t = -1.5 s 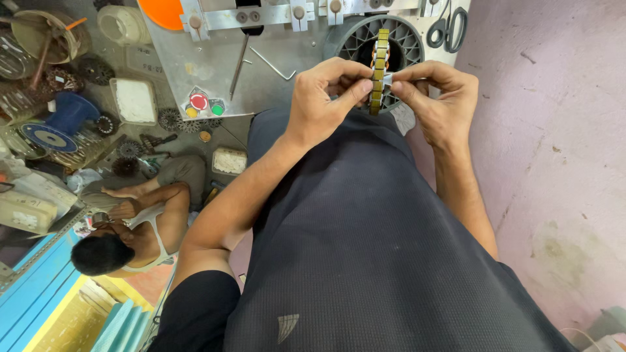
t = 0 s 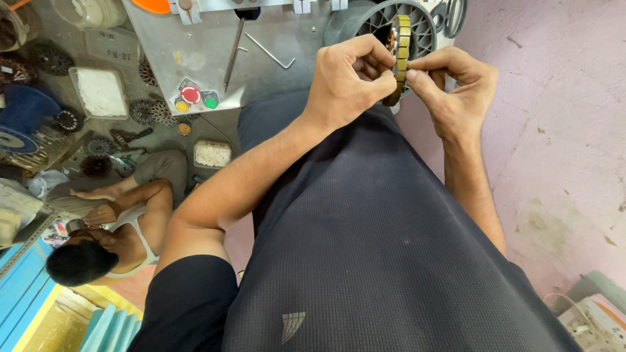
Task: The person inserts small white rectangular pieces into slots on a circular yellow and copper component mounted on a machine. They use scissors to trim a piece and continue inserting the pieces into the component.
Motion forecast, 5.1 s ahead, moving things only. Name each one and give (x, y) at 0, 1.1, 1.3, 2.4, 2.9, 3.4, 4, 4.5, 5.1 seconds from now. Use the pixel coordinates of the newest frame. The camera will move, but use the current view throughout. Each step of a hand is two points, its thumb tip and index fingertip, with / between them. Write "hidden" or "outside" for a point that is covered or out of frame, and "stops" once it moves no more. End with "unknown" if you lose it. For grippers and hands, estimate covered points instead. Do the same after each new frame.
yellow-rimmed copper-wound stator with shaft: (400, 59) (397, 58) (401, 57) (416, 42) (416, 42) (416, 42) (416, 42) (410, 67) (407, 69)
small white insulation piece: hidden hidden hidden hidden (445, 121) (432, 112) (444, 116) (435, 67) (417, 76)
bunch of white insulation pieces: hidden hidden hidden (442, 120) (440, 123) (452, 127) (466, 133) (464, 87) (447, 91)
left hand: (391, 73)/(389, 66) (386, 69)/(379, 65) (392, 75)/(392, 67) (440, 126)/(442, 116) (446, 127)/(451, 123) (432, 105)/(433, 97) (438, 122)/(448, 119) (419, 110)/(438, 34) (409, 114)/(429, 31)
right hand: (411, 73)/(416, 66) (412, 72)/(414, 68) (415, 73)/(418, 71) (509, 78)/(444, 59) (477, 85)/(438, 96) (440, 104)/(448, 107) (435, 122)/(444, 115) (437, 71)/(450, 56) (422, 74)/(429, 67)

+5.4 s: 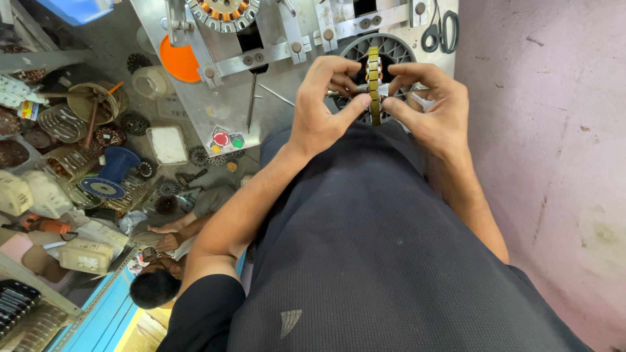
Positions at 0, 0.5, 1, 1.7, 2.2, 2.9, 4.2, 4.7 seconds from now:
yellow-rimmed copper-wound stator with shaft: (374, 85) (374, 89) (366, 92) (393, 69) (393, 69) (393, 69) (393, 69) (382, 86)
small white insulation piece: hidden hidden hidden hidden (414, 119) (388, 98) (386, 114) (390, 69)
bunch of white insulation pieces: (423, 101) (423, 96) (422, 107) (422, 121) (420, 120) (426, 116) (428, 122) (426, 112)
left hand: (370, 101)/(360, 67) (366, 99)/(366, 89) (364, 97)/(363, 91) (413, 126)/(421, 107) (410, 124)/(413, 115) (384, 106)/(388, 84) (379, 120)/(382, 116) (389, 131)/(376, 39)
right hand: (392, 105)/(397, 77) (383, 95)/(386, 85) (385, 97)/(387, 90) (468, 70)/(404, 73) (445, 83)/(412, 98) (399, 100)/(399, 98) (386, 120)/(395, 114) (394, 74)/(399, 59)

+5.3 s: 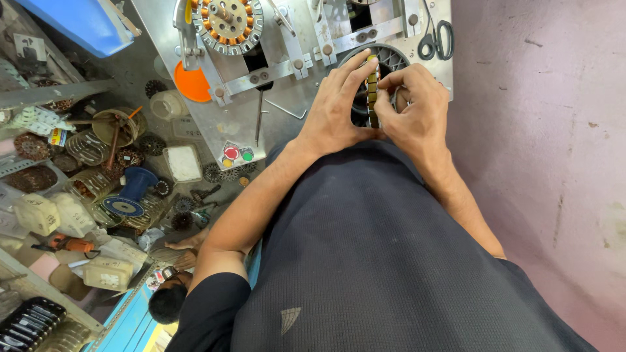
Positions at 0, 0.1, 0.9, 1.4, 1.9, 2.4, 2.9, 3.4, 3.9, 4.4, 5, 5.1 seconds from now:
yellow-rimmed copper-wound stator with shaft: (373, 92) (373, 89) (361, 94) (350, 91) (370, 79) (415, 63) (449, 45) (445, 55) (437, 73) (443, 75) (376, 81) (371, 79)
silver-faced stator with copper coils: (362, 2) (362, 2) (362, 2) (362, 2) (362, 2) outside outside outside outside outside hidden hidden
small white insulation piece: (379, 94) (382, 94) (368, 97) (361, 95) hidden hidden hidden hidden hidden hidden hidden hidden
left hand: (380, 131)/(372, 64) (377, 118)/(365, 68) (356, 101)/(358, 91) (350, 102)/(350, 92) (364, 93)/(364, 89) (416, 78)/(404, 70) (459, 47)/(446, 41) (450, 62)/(438, 56) (432, 83)/(419, 79) (430, 79)/(421, 71) (368, 91)/(369, 81) (365, 90)/(364, 80)
right hand: (384, 88)/(388, 80) (387, 101)/(389, 87) (376, 99)/(378, 93) (371, 99)/(370, 94) (405, 70)/(403, 64) (398, 13)/(403, 14) outside outside outside outside (388, 87)/(389, 81) (385, 87)/(385, 80)

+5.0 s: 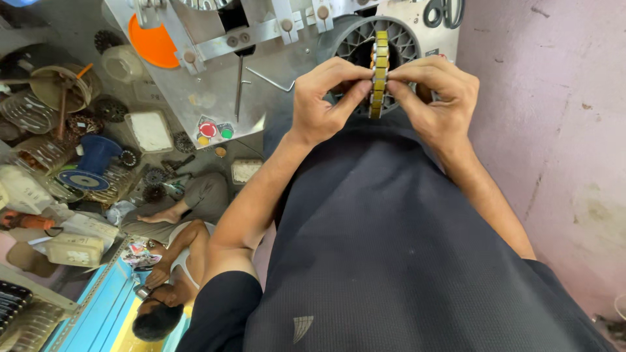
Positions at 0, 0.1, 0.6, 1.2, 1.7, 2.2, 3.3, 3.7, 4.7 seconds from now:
yellow-rimmed copper-wound stator with shaft: (379, 74) (372, 72) (353, 71) (350, 73) (349, 74) (356, 75) (388, 53) stops
small white insulation piece: hidden hidden hidden hidden hidden hidden hidden (405, 106) (395, 121)
left hand: (366, 83)/(368, 72) (363, 83)/(364, 72) (349, 86)/(351, 75) (347, 96)/(348, 88) (344, 78)/(343, 75) (350, 88)/(350, 77) (404, 134)/(412, 123) (408, 101)/(410, 87) (388, 121)/(390, 119)
right hand: (389, 79)/(392, 72) (386, 79)/(387, 72) (376, 80)/(374, 79) (364, 91)/(368, 84) (360, 93)/(365, 84) (376, 85)/(380, 83) (444, 79)/(375, 85) (415, 109)/(411, 102) (393, 119)/(405, 113)

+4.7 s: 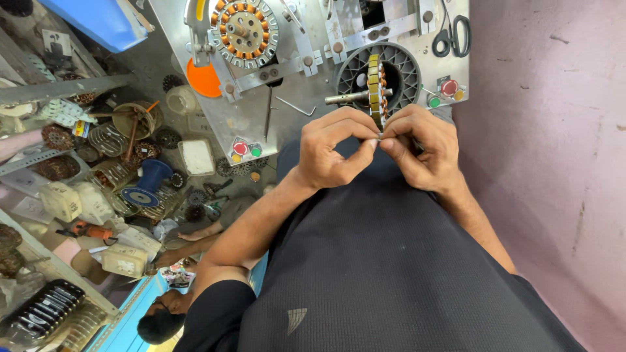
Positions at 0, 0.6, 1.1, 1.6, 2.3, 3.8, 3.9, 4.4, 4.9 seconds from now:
yellow-rimmed copper-wound stator with shaft: (377, 90) (369, 99) (369, 101) (358, 106) stops
small white insulation piece: (379, 138) (379, 86) (375, 103) (376, 107) (360, 110) hidden hidden hidden hidden
bunch of white insulation pieces: hidden (417, 105) (416, 112) (415, 120) hidden hidden hidden hidden (407, 121)
left hand: (372, 138)/(372, 135) (384, 141)/(365, 57) (382, 141)/(367, 72) (344, 111)/(331, 82) (346, 115)/(344, 105) (345, 119)/(342, 113) (344, 117)/(342, 110) (343, 106)/(341, 104) (345, 113)/(343, 105)
right hand: (381, 137)/(389, 132) (387, 92)/(390, 79) (383, 101)/(380, 97) (380, 117)/(384, 99) (371, 109)/(377, 104) (363, 134)/(367, 117) (362, 133)/(367, 116) (363, 133)/(365, 113) (373, 115)/(375, 108)

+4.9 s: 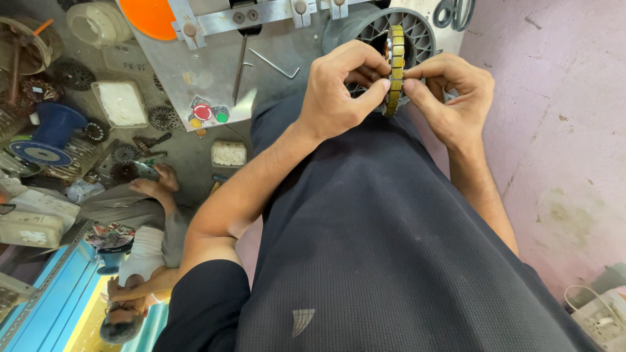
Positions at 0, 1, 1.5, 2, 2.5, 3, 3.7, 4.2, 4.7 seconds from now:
yellow-rimmed copper-wound stator with shaft: (395, 70) (395, 67) (397, 67) (397, 62) (399, 57) (398, 64) (398, 48) stops
bunch of white insulation pieces: (450, 95) (447, 88) (450, 89) (437, 110) (440, 107) (439, 100) (440, 95) (436, 95) hidden
left hand: (384, 79)/(385, 68) (388, 70)/(382, 67) (386, 71)/(386, 68) (387, 69)/(379, 72) (386, 64)/(387, 63) (386, 67)/(383, 69) (390, 75)/(391, 48) (388, 56)/(408, 29) (385, 56)/(410, 38)
right hand: (408, 82)/(412, 75) (409, 71)/(412, 75) (413, 70)/(415, 72) (393, 91)/(407, 80) (397, 87)/(412, 72) (399, 85)/(411, 73) (398, 80)/(414, 64) stops

